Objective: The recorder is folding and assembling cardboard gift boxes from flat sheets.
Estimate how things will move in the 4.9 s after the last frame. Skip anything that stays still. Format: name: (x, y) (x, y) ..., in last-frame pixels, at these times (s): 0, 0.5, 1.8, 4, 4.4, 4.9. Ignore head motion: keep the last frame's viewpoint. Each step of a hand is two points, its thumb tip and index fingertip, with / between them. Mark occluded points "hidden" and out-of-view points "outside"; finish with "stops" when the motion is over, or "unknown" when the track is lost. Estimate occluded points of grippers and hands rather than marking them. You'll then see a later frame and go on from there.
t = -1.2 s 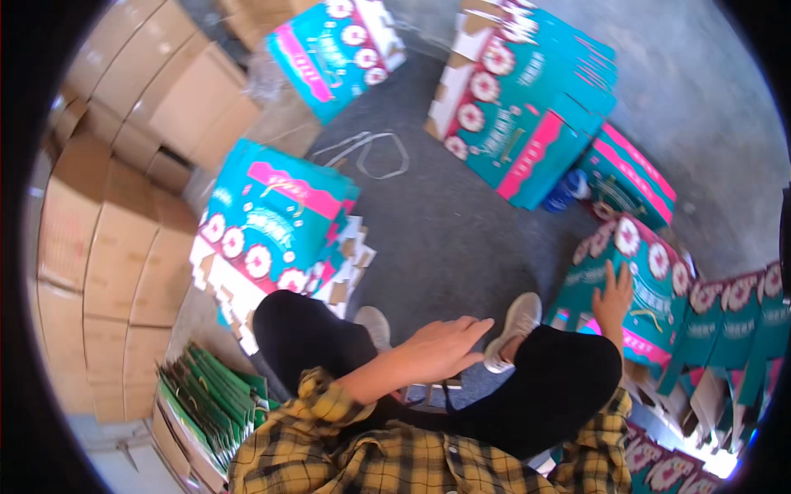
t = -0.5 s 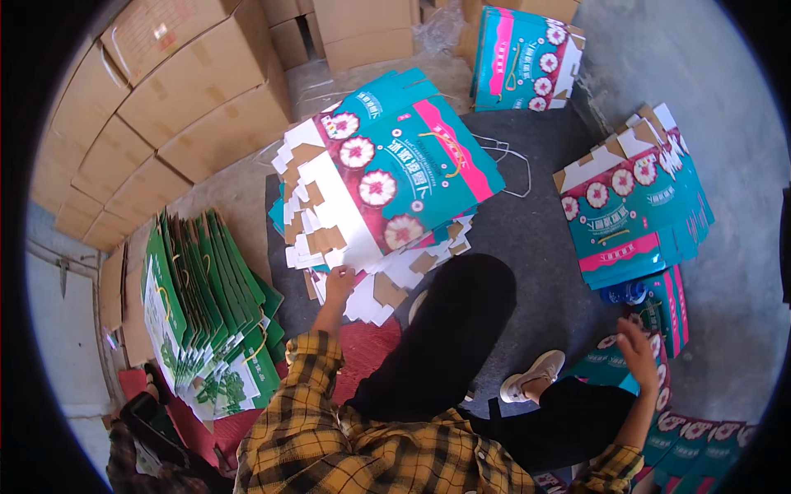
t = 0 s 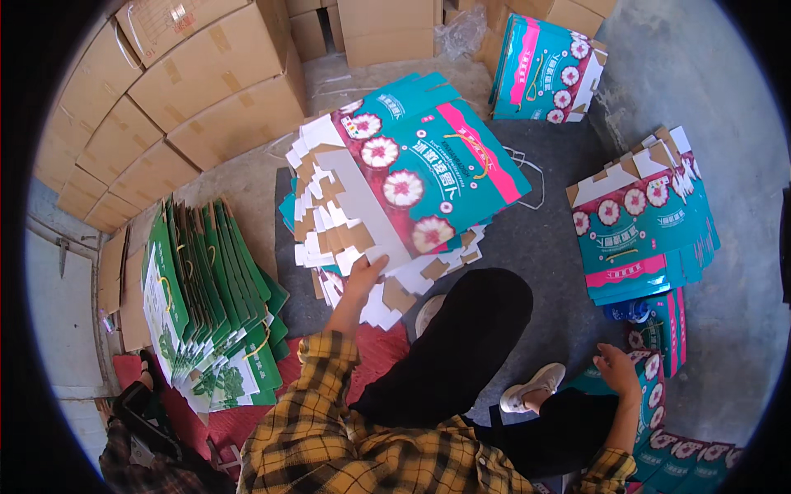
teal and pink cardboard gift box: (414, 183) (502, 171) (580, 323) (598, 338) (593, 340) (591, 339)
left hand: (385, 252)/(385, 251) (545, 287)/(540, 256) (605, 316)/(604, 269) (548, 391)/(576, 362) (546, 388)/(560, 363) (559, 411)/(583, 383)
right hand: (598, 357)/(603, 343) (615, 327)/(614, 309) (585, 348)/(581, 343) (641, 306)/(649, 292) (643, 291)/(640, 288) (626, 308)/(627, 312)

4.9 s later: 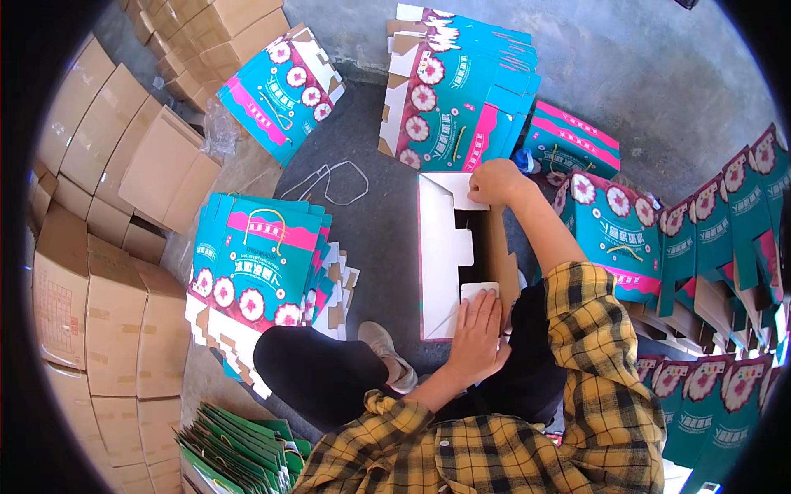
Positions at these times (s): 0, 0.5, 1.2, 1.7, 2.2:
teal and pink cardboard gift box: (463, 253) (421, 254) (394, 248) (398, 248) (420, 274)
left hand: (503, 332)/(493, 295) (412, 324)/(416, 304) (390, 298)/(370, 272) (391, 298)/(374, 275) (316, 288)/(337, 287)
right hand: (474, 192)/(483, 190) (475, 203)/(484, 212) (450, 248)/(426, 220) (451, 250)/(437, 232) (483, 185)/(477, 209)

